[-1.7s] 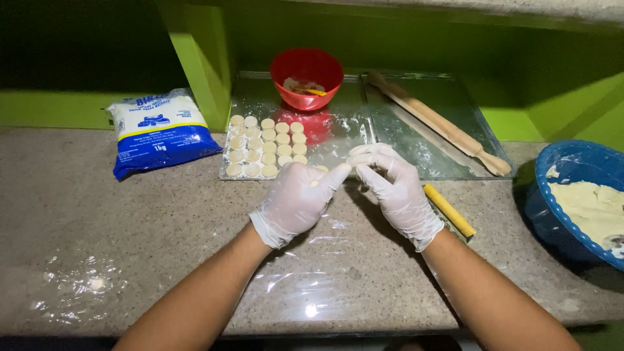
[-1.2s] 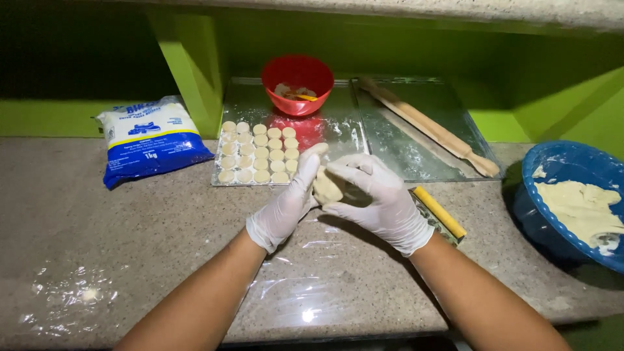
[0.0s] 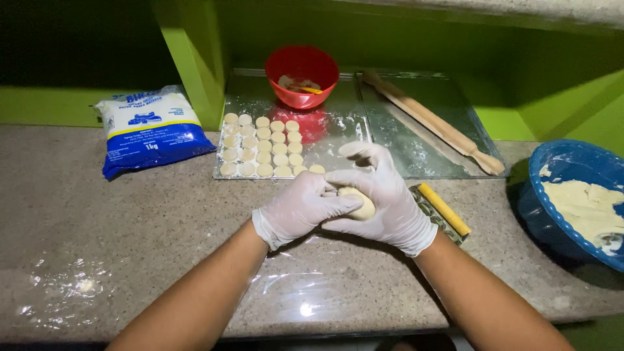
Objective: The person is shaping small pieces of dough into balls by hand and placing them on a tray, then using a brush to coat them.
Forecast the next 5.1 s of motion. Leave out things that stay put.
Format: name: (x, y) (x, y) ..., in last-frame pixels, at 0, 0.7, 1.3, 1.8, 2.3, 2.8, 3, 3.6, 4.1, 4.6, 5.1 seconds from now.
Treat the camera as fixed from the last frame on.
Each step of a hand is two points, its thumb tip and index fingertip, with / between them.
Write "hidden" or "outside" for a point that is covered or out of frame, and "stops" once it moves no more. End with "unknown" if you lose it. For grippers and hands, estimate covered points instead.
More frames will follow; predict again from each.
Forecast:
pale ball of dough: (355, 203) (374, 183) (514, 198) (471, 252) (303, 268) (287, 255) (291, 255) (290, 255) (278, 241) (283, 225) (300, 227)
yellow-handled pastry brush: (308, 90) (308, 90) (308, 90) (308, 90) (308, 90) (308, 90) (301, 89) (318, 72) (378, 142) (375, 240) (391, 239)
left hand: (354, 200)/(358, 187) (347, 168)/(358, 166) (356, 255)/(376, 234) (387, 291)/(376, 232) (324, 221)/(312, 256) (311, 236)/(300, 271) (313, 239)/(295, 270) (313, 237)/(295, 271) (285, 252)/(280, 224) (301, 230)/(269, 196) (311, 229)/(294, 204)
right hand: (319, 223)/(326, 172) (331, 191)/(344, 168) (460, 209)/(471, 185) (435, 249)/(429, 230) (340, 238)/(335, 182) (315, 104)/(315, 86) (309, 99)/(309, 89) (343, 71)/(347, 80) (420, 141)/(427, 154) (400, 234)/(401, 233) (421, 224)/(420, 229)

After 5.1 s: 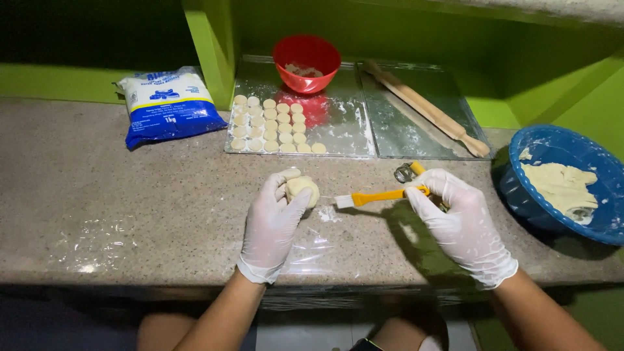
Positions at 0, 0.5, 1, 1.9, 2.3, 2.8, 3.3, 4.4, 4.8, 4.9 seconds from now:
pale ball of dough: (301, 192) (329, 207) (335, 199) (318, 189) (327, 178) (325, 176) (316, 165) (331, 208) (333, 206) (333, 214)
yellow-handled pastry brush: (380, 197) (398, 176) (406, 171) (426, 177) (393, 142) (324, 63) (315, 63) (383, 189) stops
left hand: (311, 193)/(296, 173) (336, 217)/(326, 197) (330, 197)/(327, 211) (333, 184)/(326, 200) (351, 182)/(337, 188) (343, 190)/(335, 164) (336, 175)/(319, 153) (341, 226)/(339, 208) (340, 225)/(343, 191) (338, 232)/(343, 194)
right hand: (408, 188)/(407, 192) (428, 173)/(425, 182) (438, 168)/(430, 176) (461, 176)/(452, 186) (425, 138)/(419, 157) (335, 59)/(335, 64) (335, 61)/(342, 65) (426, 179)/(415, 183) (424, 174)/(411, 182) (422, 175)/(411, 185)

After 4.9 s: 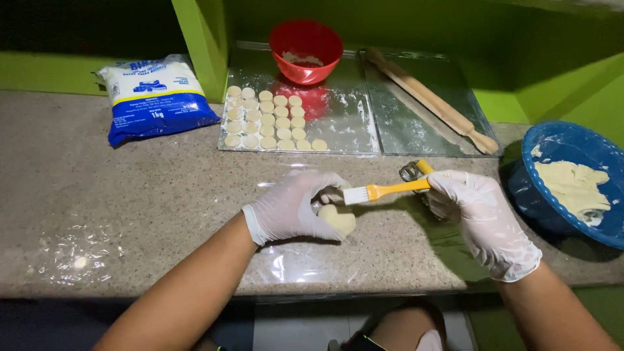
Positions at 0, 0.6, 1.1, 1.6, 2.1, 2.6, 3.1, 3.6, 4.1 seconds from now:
yellow-handled pastry brush: (389, 189) (378, 205) (389, 199) (379, 198) (394, 204) (372, 81) (326, 59) stops
left hand: (342, 239)/(347, 197) (327, 169)/(331, 192) (330, 172)/(333, 196) (328, 173)/(338, 199) (329, 172)/(339, 200) (342, 181)/(333, 189) (330, 168)/(331, 181) (321, 163)/(312, 179) (340, 196)/(323, 191)
right hand: (432, 178)/(419, 187) (413, 196)/(409, 203) (415, 192)/(416, 203) (411, 194)/(407, 194) (425, 185)/(424, 198) (410, 88)/(409, 99) (327, 49)/(354, 42) (350, 241)/(328, 213) (331, 237)/(329, 196)

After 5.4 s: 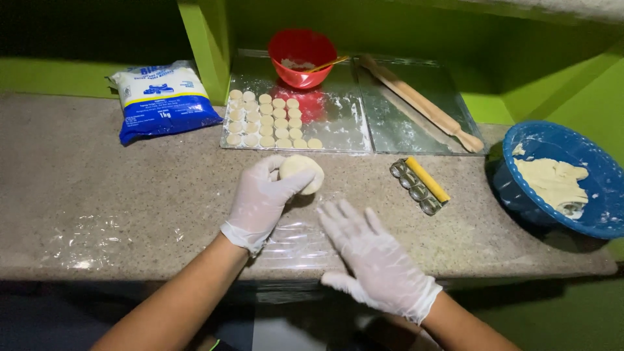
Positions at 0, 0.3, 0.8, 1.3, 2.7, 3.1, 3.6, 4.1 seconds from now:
pale ball of dough: (301, 175) (275, 181) (265, 192) (296, 196) (383, 218) (384, 183) (353, 205) (321, 208)
left hand: (310, 175)/(302, 167) (280, 168)/(288, 164) (268, 175)/(273, 180) (290, 169)/(314, 179) (332, 158)/(372, 177) (289, 143)/(333, 147) (329, 168)/(341, 179) (316, 148)/(338, 199)
right hand: (318, 279)/(320, 215) (314, 258)/(318, 197) (307, 235)/(317, 183) (306, 266)/(311, 186) (343, 210)/(365, 199) (355, 175)/(360, 158) (321, 194)/(346, 221) (302, 276)/(343, 195)

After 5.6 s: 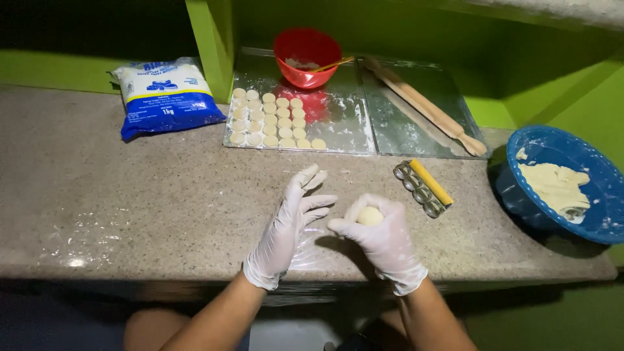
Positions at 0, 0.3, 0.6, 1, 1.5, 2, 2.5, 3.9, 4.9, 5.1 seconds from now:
pale ball of dough: (370, 217) (372, 223) (377, 217) (355, 216) (367, 221) (380, 230) (347, 213) (331, 222) (347, 219) (352, 215)
left hand: (299, 181)/(317, 166) (298, 182)/(314, 165) (301, 185)/(317, 167) (300, 189)/(317, 171) (302, 192)/(318, 175) (308, 199)/(325, 177) (349, 220)/(342, 203) (332, 202)/(330, 208) (342, 222)/(330, 231) (356, 233)/(338, 234)
right hand: (325, 222)/(344, 217) (339, 209)/(358, 235) (349, 195)/(352, 226) (352, 203)/(345, 198) (359, 207)/(356, 202) (382, 191)/(368, 242) (338, 221)/(350, 188) (338, 230)/(340, 220) (351, 215)/(334, 211) (354, 212)/(340, 207)

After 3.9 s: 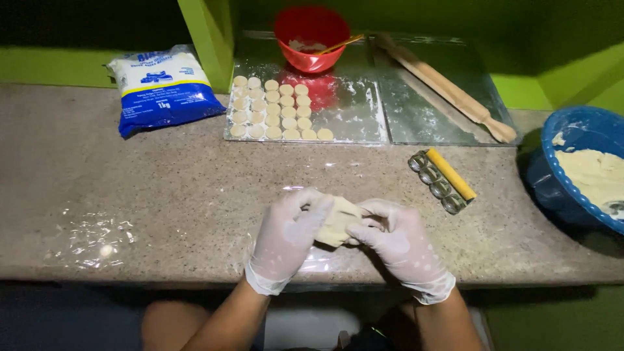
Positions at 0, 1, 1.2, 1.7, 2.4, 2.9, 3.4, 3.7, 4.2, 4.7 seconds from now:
pale ball of dough: (337, 221) (354, 219) (359, 215) (352, 210) (361, 209) (348, 212) (347, 216) (341, 223) (344, 231) (338, 218)
left hand: (337, 200)/(335, 207) (349, 221)/(336, 231) (363, 236)/(343, 235) (356, 230)/(343, 236) (361, 236)/(345, 218) (346, 209)/(337, 192) (342, 208)/(334, 191) (342, 211)/(337, 198) (347, 219)/(342, 212) (337, 201)/(331, 192)
right hand: (345, 229)/(347, 218) (358, 215)/(340, 210) (361, 212)/(347, 205) (349, 224)/(350, 194) (361, 215)/(368, 205) (348, 210)/(358, 193) (356, 205)/(360, 188) (352, 210)/(355, 198) (349, 214)/(349, 206) (333, 235)/(340, 190)

